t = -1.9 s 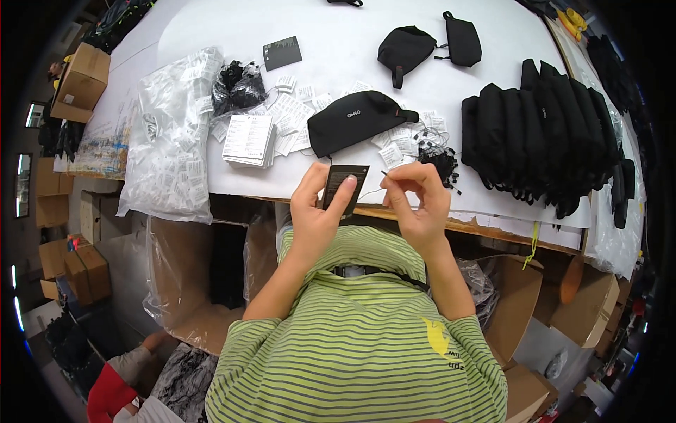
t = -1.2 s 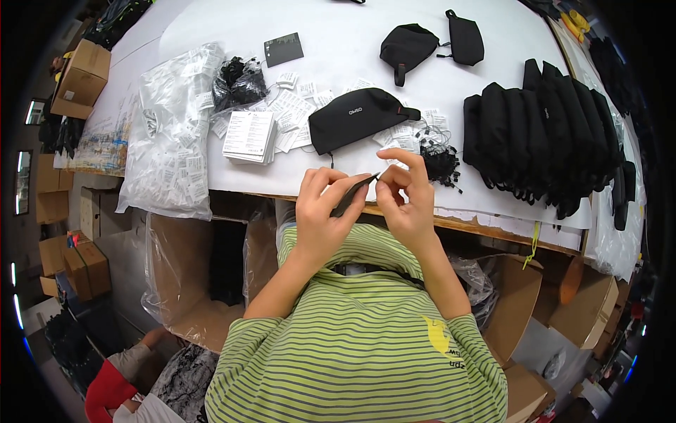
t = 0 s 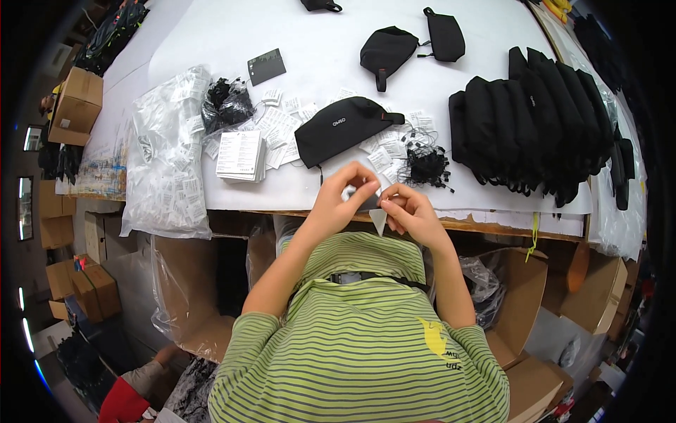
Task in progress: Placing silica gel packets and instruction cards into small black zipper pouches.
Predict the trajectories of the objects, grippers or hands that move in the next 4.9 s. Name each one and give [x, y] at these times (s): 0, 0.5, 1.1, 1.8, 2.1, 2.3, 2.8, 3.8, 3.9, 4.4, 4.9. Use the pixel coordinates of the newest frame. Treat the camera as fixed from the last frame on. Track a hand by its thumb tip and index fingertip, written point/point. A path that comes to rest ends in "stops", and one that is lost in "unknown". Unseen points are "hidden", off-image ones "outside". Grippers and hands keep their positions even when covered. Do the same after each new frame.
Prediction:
black zipper pouch: [341, 129] [342, 144] [335, 175] [331, 181] [336, 184] [340, 180] [337, 183] [334, 185] [334, 186] [349, 174] [357, 202]
black hang tag card: [377, 219] [415, 227] [391, 230] [354, 234] [368, 242] [384, 248] [376, 253] [379, 264] [385, 261] [403, 252] [396, 249]
thin black tag string: [379, 198] [409, 205] [389, 210] [359, 218] [359, 223] [377, 229] [371, 225] [364, 232] hidden hidden hidden
left hand: [377, 188]/[374, 186] [388, 158]/[395, 141] [353, 217]/[352, 208] [327, 226]/[330, 222] [325, 224]/[329, 222] [349, 233]/[351, 233] [369, 238]/[363, 238] [373, 247]/[361, 237] [384, 255]/[375, 249] [371, 229]/[367, 216] [349, 221]/[354, 208]
right hand: [382, 205]/[382, 207] [408, 204]/[408, 208] [370, 220]/[369, 211] [382, 215]/[386, 207] [380, 219]/[381, 212] [401, 224]/[394, 210] [374, 225]/[376, 210] [373, 232]/[367, 226] [369, 205]/[369, 201] [372, 196]/[368, 182] [386, 203]/[378, 190]

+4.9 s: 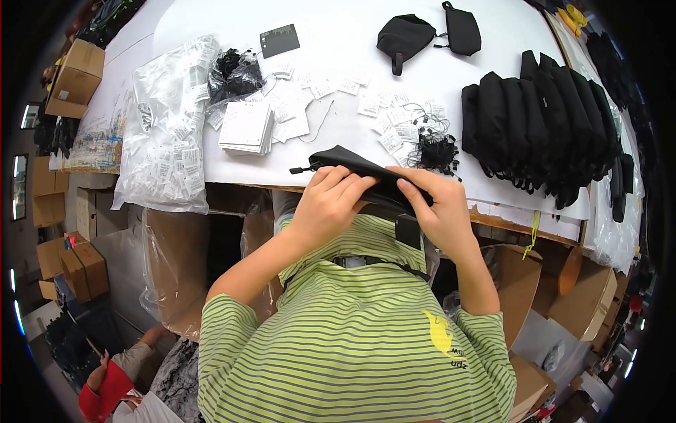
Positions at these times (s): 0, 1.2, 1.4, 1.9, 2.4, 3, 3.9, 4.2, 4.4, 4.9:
black zipper pouch: [372, 180] [301, 165] [305, 184] [362, 230] [379, 226] [395, 201] [363, 157] [380, 183] [394, 201] [395, 205]
black hang tag card: [408, 232] [437, 195] [469, 182] [453, 138] hidden hidden hidden hidden hidden hidden
thin black tag string: hidden [400, 174] [409, 184] [429, 190] hidden hidden hidden hidden hidden hidden
left hand: [360, 200]/[368, 186] [298, 192]/[290, 178] [300, 208]/[294, 195] [345, 251]/[343, 233] [374, 227]/[374, 218] [401, 155]/[402, 149] [364, 154]/[359, 140] [386, 181]/[383, 165] [403, 200]/[401, 180] [404, 189]/[405, 175]
right hand: [403, 183]/[395, 170] [424, 206]/[425, 183] [464, 190]/[461, 184] [462, 137]/[459, 157] [396, 253]/[398, 238] [431, 240]/[425, 223] [419, 192]/[419, 183] [441, 171]/[428, 171] [449, 146]/[443, 136] [446, 148]/[454, 154]

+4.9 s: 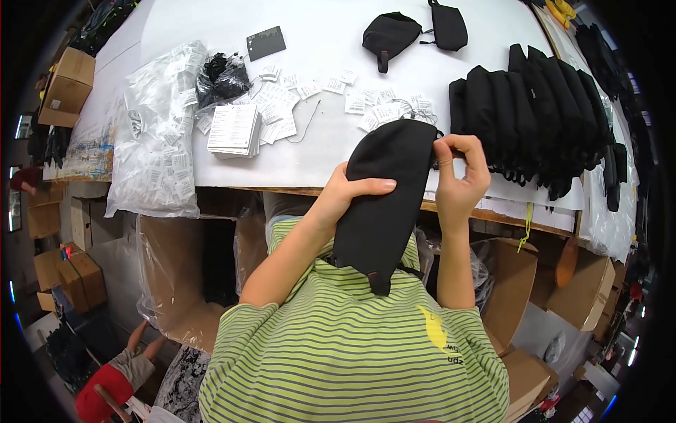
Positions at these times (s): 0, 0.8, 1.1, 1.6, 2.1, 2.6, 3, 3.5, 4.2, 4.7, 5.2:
black zipper pouch: [384, 201] [349, 161] [339, 149] [344, 146] [379, 163] [381, 179] [417, 161] [645, 170] [564, 165] hidden hidden
black hang tag card: [232, 128] [232, 128] [232, 128] [232, 128] [232, 128] [232, 128] [232, 128] [232, 128] [222, 126] [223, 115] [251, 141]
left hand: [392, 184]/[393, 171] [341, 95]/[353, 94] [328, 85]/[338, 82] [318, 88]/[328, 89] [335, 162]/[320, 123] [338, 167]/[337, 158] [296, 156]/[299, 139] [239, 145]/[225, 130] [208, 127]/[200, 123] [222, 120]/[216, 117] [253, 142]/[246, 136]
right hand: [433, 142]/[442, 147] [359, 222]/[370, 213] [358, 226]/[370, 218] [372, 215]/[379, 191] [414, 163]/[415, 134] [424, 174]/[428, 158] [475, 178]/[478, 154] [634, 189]/[640, 199] [564, 184]/[573, 177] [547, 151]/[550, 147] [394, 105]/[400, 104]

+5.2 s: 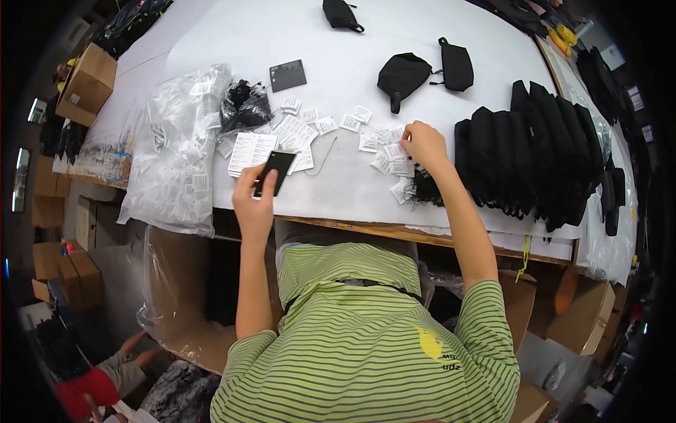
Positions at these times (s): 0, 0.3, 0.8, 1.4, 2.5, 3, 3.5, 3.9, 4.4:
black hang tag card: [275, 172] [293, 184] [303, 197] [317, 200] [370, 228] [410, 220] [400, 215] [391, 210] [395, 196]
thin black tag string: hidden [360, 119] [357, 173] [339, 184] [372, 201] [424, 206] [400, 185] [384, 191] [391, 200]
black zipper pouch: [404, 76] [404, 76] [404, 76] [404, 76] [404, 76] [399, 75] [395, 146] [386, 153] [387, 155]
left hand: [272, 172]/[266, 166] [294, 182]/[288, 172] [306, 194]/[301, 185] [328, 200]/[326, 178] [367, 200]/[367, 200] [400, 116]/[387, 111] [388, 186]/[394, 176] [363, 186]/[362, 181] [384, 201]/[383, 199]
right hand: [402, 143]/[407, 142] [386, 124]/[388, 127] [365, 173]/[369, 167] [343, 188]/[347, 186] [372, 199]/[372, 203] [427, 206]/[422, 209] [401, 190]/[401, 188] [397, 199]/[399, 192] [406, 199]/[409, 199]

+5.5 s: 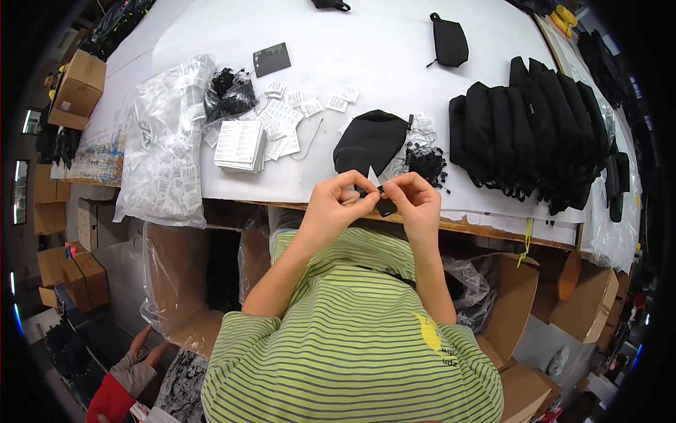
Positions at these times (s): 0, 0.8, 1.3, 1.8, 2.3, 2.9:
black hang tag card: [381, 196] [388, 213] hidden hidden hidden hidden
black zipper pouch: [371, 144] [370, 150] [367, 185] [365, 192] [353, 198] [359, 204]
left hand: [374, 197]/[371, 197] [377, 210]/[374, 209] [350, 186]/[363, 176] [340, 210]/[346, 200] [336, 210]/[342, 199] [338, 230]/[348, 223]
right hand: [387, 185]/[388, 186] [405, 166]/[404, 163] [389, 187]/[387, 177] [390, 193]/[388, 181] [383, 203]/[382, 192] [390, 186]/[383, 176]

